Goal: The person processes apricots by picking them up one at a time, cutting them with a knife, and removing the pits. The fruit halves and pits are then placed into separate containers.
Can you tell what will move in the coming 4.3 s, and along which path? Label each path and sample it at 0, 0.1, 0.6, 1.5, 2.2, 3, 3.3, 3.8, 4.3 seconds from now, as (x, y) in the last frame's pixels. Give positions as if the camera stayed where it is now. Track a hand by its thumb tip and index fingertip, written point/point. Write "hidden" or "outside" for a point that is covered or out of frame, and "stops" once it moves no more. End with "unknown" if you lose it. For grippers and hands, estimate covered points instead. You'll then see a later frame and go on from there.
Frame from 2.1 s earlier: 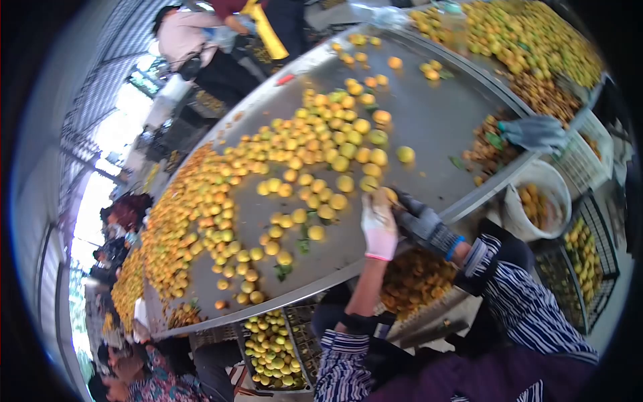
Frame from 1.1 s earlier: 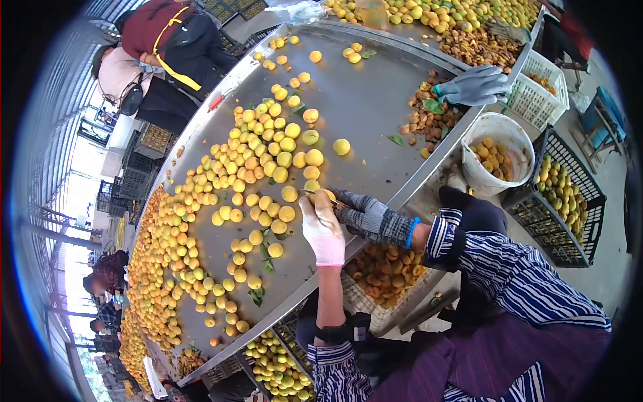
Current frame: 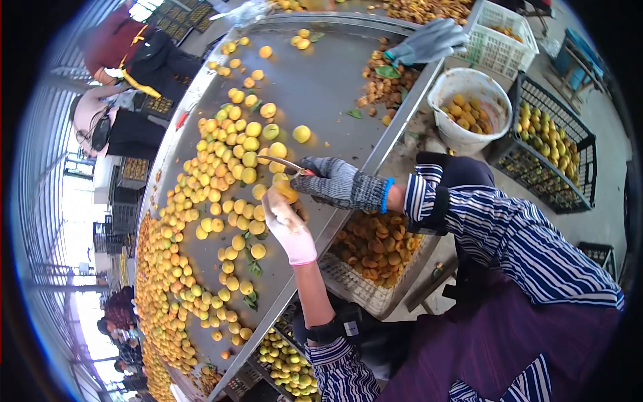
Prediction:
curved knife with red handle: (299, 170) (302, 178) (312, 161) (305, 186) (310, 189) (302, 183) (301, 186) (300, 190) (295, 201)
yellow-orange apricot: (285, 190) (282, 188) (292, 175) (265, 182) (282, 186) (286, 184) (291, 184) (294, 189) (283, 198)
left hand: (273, 194)/(280, 185) (272, 191)/(280, 184) (285, 184)/(290, 175) (272, 193)/(251, 176) (279, 191)/(278, 185) (292, 194)/(283, 180) (294, 187)/(286, 174) (284, 192)/(298, 191) (275, 204)/(280, 199)
right hand: (295, 185)/(293, 181) (296, 189)/(290, 177) (302, 179)/(300, 168) (309, 200)/(309, 189) (313, 200)/(298, 189) (301, 195)/(291, 172) (307, 193)/(293, 177) (299, 197)/(292, 192) (297, 213)/(286, 186)

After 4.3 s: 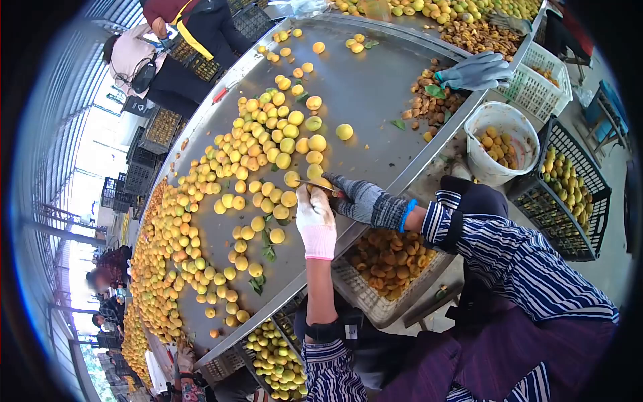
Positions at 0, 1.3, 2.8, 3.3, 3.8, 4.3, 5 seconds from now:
curved knife with red handle: (333, 192) (333, 195) (381, 165) (403, 103) (414, 92) (352, 155) (346, 160)
yellow-orange apricot: (320, 187) (327, 213) (365, 181) (382, 107) (393, 99) (336, 173) (297, 212)
left hand: (310, 191)/(315, 188) (324, 216)/(326, 220) (350, 187)/(345, 178) (374, 183)/(371, 181) (380, 128)/(375, 116) (336, 187)/(329, 168) (277, 203)/(297, 194)
right hand: (332, 204)/(326, 175) (334, 221)/(323, 200) (368, 189)/(361, 175) (382, 106)/(384, 112) (400, 99)/(395, 104) (347, 174)/(338, 167) (339, 166)/(338, 174)

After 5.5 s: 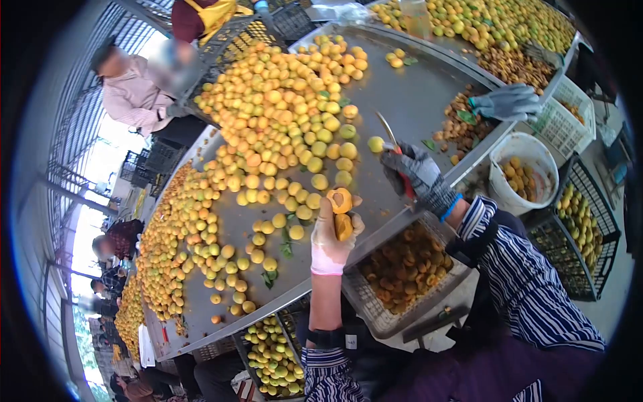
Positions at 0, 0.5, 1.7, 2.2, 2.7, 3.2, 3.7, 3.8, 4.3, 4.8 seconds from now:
curved knife with red handle: (397, 152) (439, 127) (429, 137) (434, 128) (448, 126) (454, 127) (438, 149) (436, 146) (441, 136) (453, 126)
yellow-orange apricot: (341, 209) (411, 221) (415, 218) (400, 212) (391, 209) (409, 210) (420, 215) (419, 215) (421, 216) (422, 209)
left hand: (319, 201)/(341, 189) (397, 204)/(420, 203) (409, 200)/(419, 211) (382, 189)/(409, 199) (372, 187)/(398, 193) (391, 186)/(419, 195) (411, 190)/(424, 200) (410, 191)/(422, 199) (416, 199)/(418, 206) (411, 191)/(422, 201)
right hand: (386, 155)/(383, 158) (424, 118)/(413, 129) (412, 128)/(413, 143) (411, 123)/(409, 136) (428, 117)/(426, 130) (432, 120)/(422, 129) (409, 156)/(407, 137) (407, 157)/(405, 135) (426, 125)/(423, 142) (432, 120)/(422, 124)

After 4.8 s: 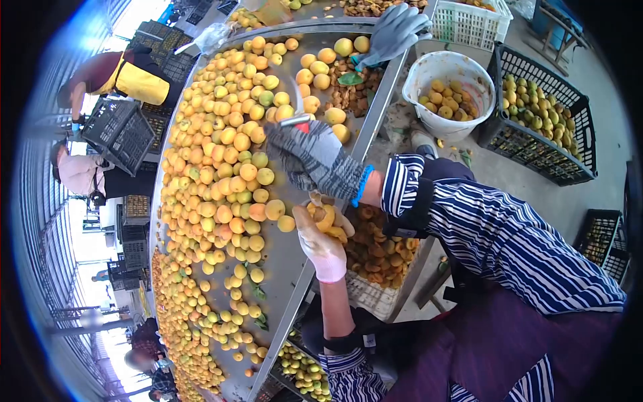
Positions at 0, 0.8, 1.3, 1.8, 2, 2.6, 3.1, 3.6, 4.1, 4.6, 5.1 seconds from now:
curved knife with red handle: (300, 125) (313, 139) (291, 151) (298, 200) (298, 211) (303, 232) (354, 75) (421, 25) (421, 16) (422, 17) (410, 20)
yellow-orange apricot: (325, 221) (328, 225) (299, 223) (289, 219) (291, 220) (297, 221) (387, 246) hidden hidden hidden hidden
greenish-yellow apricot: hidden hidden hidden hidden (330, 171) (330, 171) (330, 171) (340, 132) hidden hidden hidden
left hand: (302, 213)/(325, 210) (322, 224)/(312, 211) (290, 226)/(276, 210) (282, 217)/(282, 209) (288, 218)/(287, 208) (279, 219)/(289, 206) (388, 242)/(383, 233) (351, 146)/(350, 131) (297, 105)/(295, 87) (293, 60)/(284, 52) (364, 47)/(348, 42)
right hand: (269, 139)/(267, 146) (289, 139)/(294, 155) (279, 172)/(283, 170) (296, 221)/(292, 204) (298, 226)/(290, 209) (308, 233)/(294, 214) (346, 88)/(349, 69) (396, 19)/(392, 22) (400, 13)/(393, 17) (400, 17)/(395, 21) (394, 22)/(385, 22)

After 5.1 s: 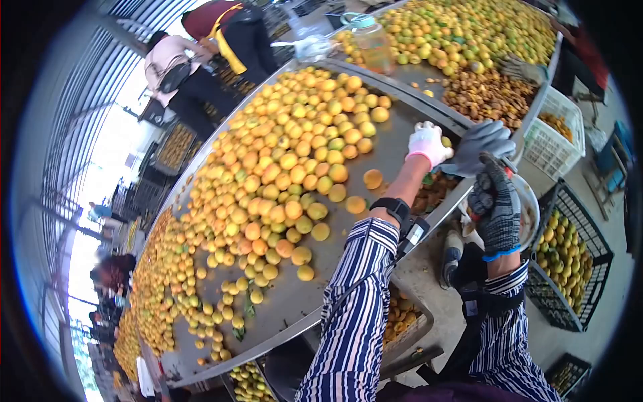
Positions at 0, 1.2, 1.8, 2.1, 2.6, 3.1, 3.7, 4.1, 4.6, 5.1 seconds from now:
curved knife with red handle: (505, 169) (397, 220) (399, 222) (394, 221) (352, 309) (343, 346) (331, 376) (334, 379) (338, 372) (341, 359)
large orange apricot: hidden hidden hidden (294, 174) (320, 318) (320, 360) (296, 359) (292, 362) (297, 360) (315, 347)
left hand: (450, 150)/(437, 135) (305, 175)/(300, 168) (301, 180)/(297, 170) (300, 189)/(287, 169) (316, 335)/(302, 309) (326, 376)/(310, 348) (282, 364)/(293, 343) (283, 369)/(283, 346) (291, 366)/(289, 345) (298, 350)/(315, 337)
right hand: (492, 164)/(484, 156) (378, 226)/(375, 221) (375, 226)/(373, 223) (372, 225)/(369, 223) (336, 323)/(333, 312) (331, 361)/(324, 342) (328, 387)/(340, 386) (330, 389)/(342, 386) (334, 381)/(347, 377) (339, 370)/(350, 363)

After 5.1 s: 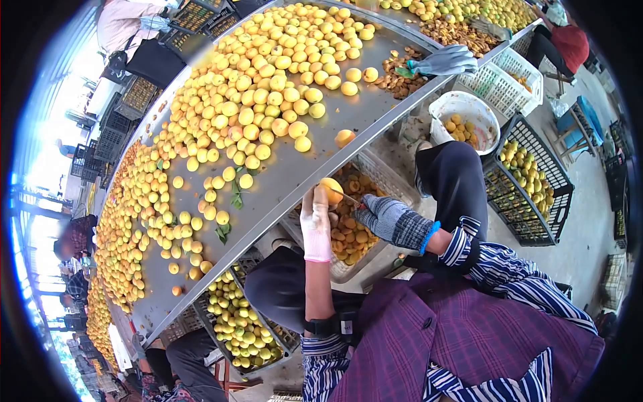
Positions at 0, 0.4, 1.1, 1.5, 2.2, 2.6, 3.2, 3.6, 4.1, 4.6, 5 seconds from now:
curved knife with red handle: (357, 203) (357, 205) (362, 163) (330, 126) (306, 111) (307, 111) (312, 117) (313, 109) (304, 118) (310, 112) (313, 129)
large orange apricot: (329, 191) (337, 191) (341, 163) (314, 122) (285, 105) (290, 105) (288, 106) (288, 110) (283, 119) (231, 142) (242, 133)
left hand: (314, 189)/(325, 187) (319, 185)/(341, 192) (347, 161)/(334, 160) (296, 127)/(295, 125) (286, 103)/(281, 106) (286, 104)/(283, 107) (292, 102)/(284, 105) (287, 104)/(280, 108) (268, 118)/(276, 119) (207, 141)/(227, 135) (235, 136)/(243, 121)
right hand: (357, 214)/(365, 210) (359, 219)/(368, 211) (359, 185)/(356, 148) (328, 137)/(322, 126) (302, 120)/(297, 97) (305, 116)/(300, 102) (311, 125)/(304, 101) (309, 118)/(301, 112) (308, 119)/(314, 127) (314, 106)/(318, 121) (319, 130)/(306, 135)

